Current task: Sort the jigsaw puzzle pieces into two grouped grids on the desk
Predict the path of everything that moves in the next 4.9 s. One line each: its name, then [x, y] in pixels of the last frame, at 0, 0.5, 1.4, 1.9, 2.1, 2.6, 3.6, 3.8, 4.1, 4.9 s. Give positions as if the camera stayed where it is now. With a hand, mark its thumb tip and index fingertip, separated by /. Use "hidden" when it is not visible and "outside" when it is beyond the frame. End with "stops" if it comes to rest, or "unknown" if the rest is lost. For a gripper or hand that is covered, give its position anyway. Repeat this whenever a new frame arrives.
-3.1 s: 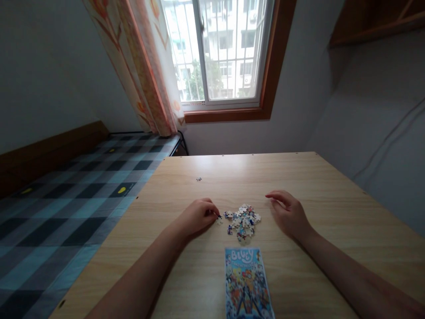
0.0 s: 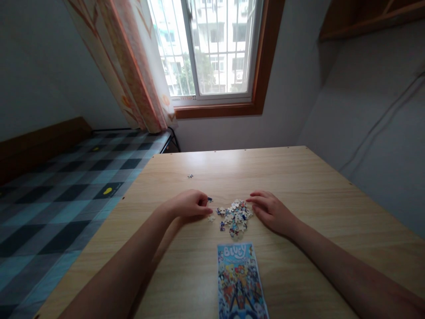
white jigsaw piece: [211, 217] [211, 217] [211, 217] [211, 217] [211, 217] [191, 176] stops
left hand: [211, 211]/[200, 212] [199, 213]/[200, 215] [186, 181]/[190, 178] [189, 179]/[190, 175] [190, 175]/[190, 167] [189, 176]/[191, 176] stops
right hand: [255, 206]/[246, 202] [255, 207]/[246, 205] [259, 201]/[251, 198] [240, 187]/[233, 185] [218, 185]/[213, 182] [197, 177]/[194, 177] stops

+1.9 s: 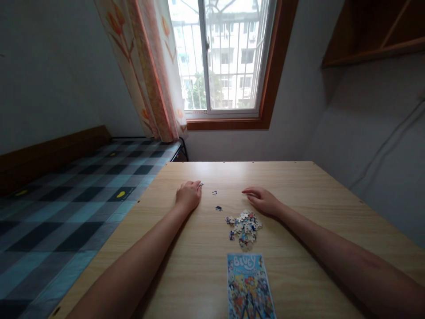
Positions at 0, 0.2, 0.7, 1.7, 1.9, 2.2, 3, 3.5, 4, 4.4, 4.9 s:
white jigsaw piece: [214, 192] [214, 192] [204, 185] stops
right hand: [249, 198]/[242, 195] [228, 194]/[223, 191] [207, 185]/[204, 185] [208, 184]/[206, 185] [207, 184]/[205, 185] [207, 184]/[205, 185] [207, 185]/[204, 185] [207, 185]/[204, 185] [207, 184]/[204, 185] [207, 184]/[204, 184] [209, 187]/[207, 175]

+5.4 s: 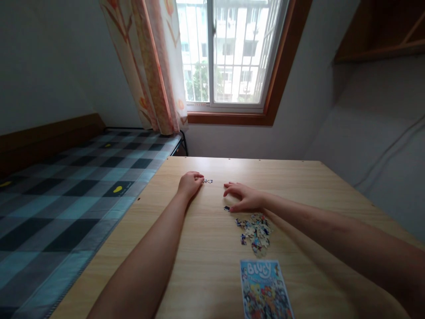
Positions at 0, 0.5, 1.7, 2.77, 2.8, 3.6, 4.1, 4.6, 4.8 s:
dark blue jigsaw piece: [227, 208] [226, 198] [215, 180] [215, 180] [215, 180] [214, 179] [218, 179] stops
left hand: [203, 178]/[204, 178] [203, 179]/[204, 179] [203, 179]/[204, 179] [204, 180]/[205, 179] [204, 180]/[205, 179] [203, 178]/[204, 178] [199, 173]/[200, 174] [189, 167]/[191, 169] [187, 168]/[189, 171]
right hand: [230, 210]/[223, 198] [229, 204]/[223, 198] [216, 181]/[214, 179] [215, 181]/[214, 179] [215, 181]/[215, 179] [215, 181]/[215, 178] [230, 176]/[229, 174] [295, 182]/[290, 180] [289, 186]/[285, 185]

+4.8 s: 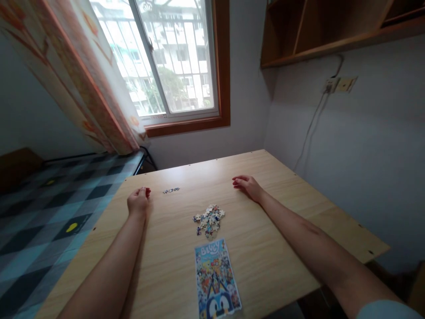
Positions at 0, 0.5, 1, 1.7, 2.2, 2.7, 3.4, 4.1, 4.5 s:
pale blue jigsaw piece: hidden hidden hidden [222, 213] [227, 203] [229, 199] [227, 200] [217, 198] [217, 199]
left hand: [145, 188]/[148, 190] [166, 201]/[168, 204] [188, 208]/[190, 213] [197, 217]/[201, 219] [197, 219]/[201, 222] [193, 215]/[197, 216] [193, 215]/[196, 217] [194, 215]/[197, 217] [196, 217]/[199, 217]
right hand: [235, 181]/[233, 180] [231, 196]/[227, 195] [226, 204]/[220, 206] [225, 217]/[224, 219] [230, 202]/[228, 206] [232, 196]/[231, 196] [230, 199]/[227, 202] [225, 203]/[217, 196] [225, 205]/[217, 202]

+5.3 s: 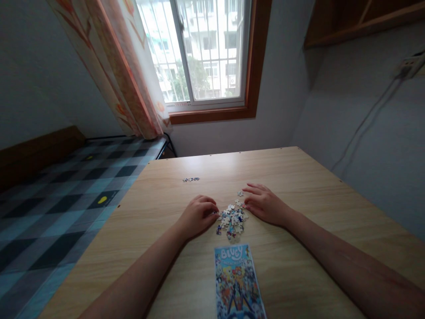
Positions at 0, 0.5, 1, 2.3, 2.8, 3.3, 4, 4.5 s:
light patterned jigsaw piece: hidden hidden hidden [228, 204] [193, 190] [174, 188] [177, 183] [178, 183]
left hand: [218, 215]/[219, 216] [215, 213]/[214, 214] [216, 212]/[221, 212] [225, 201]/[229, 204] [195, 191]/[194, 194] [171, 190]/[174, 190] [174, 183]/[178, 184] [176, 184]/[180, 182]
right hand: [247, 207]/[247, 207] [253, 206]/[252, 206] [245, 212]/[238, 204] [251, 190]/[244, 189] [252, 190]/[244, 191] [252, 192]/[245, 194] stops

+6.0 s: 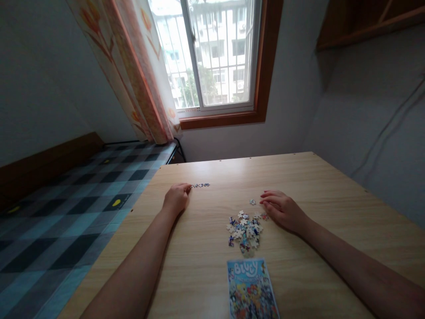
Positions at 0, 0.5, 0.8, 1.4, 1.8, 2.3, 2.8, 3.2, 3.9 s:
left hand: [188, 189]/[192, 188] [187, 189]/[192, 188] [187, 189]/[192, 188] [187, 189]/[192, 188] [192, 188]/[195, 188] [192, 188]/[195, 187] [187, 190]/[191, 192] [203, 206]/[205, 212] [203, 205]/[205, 211]

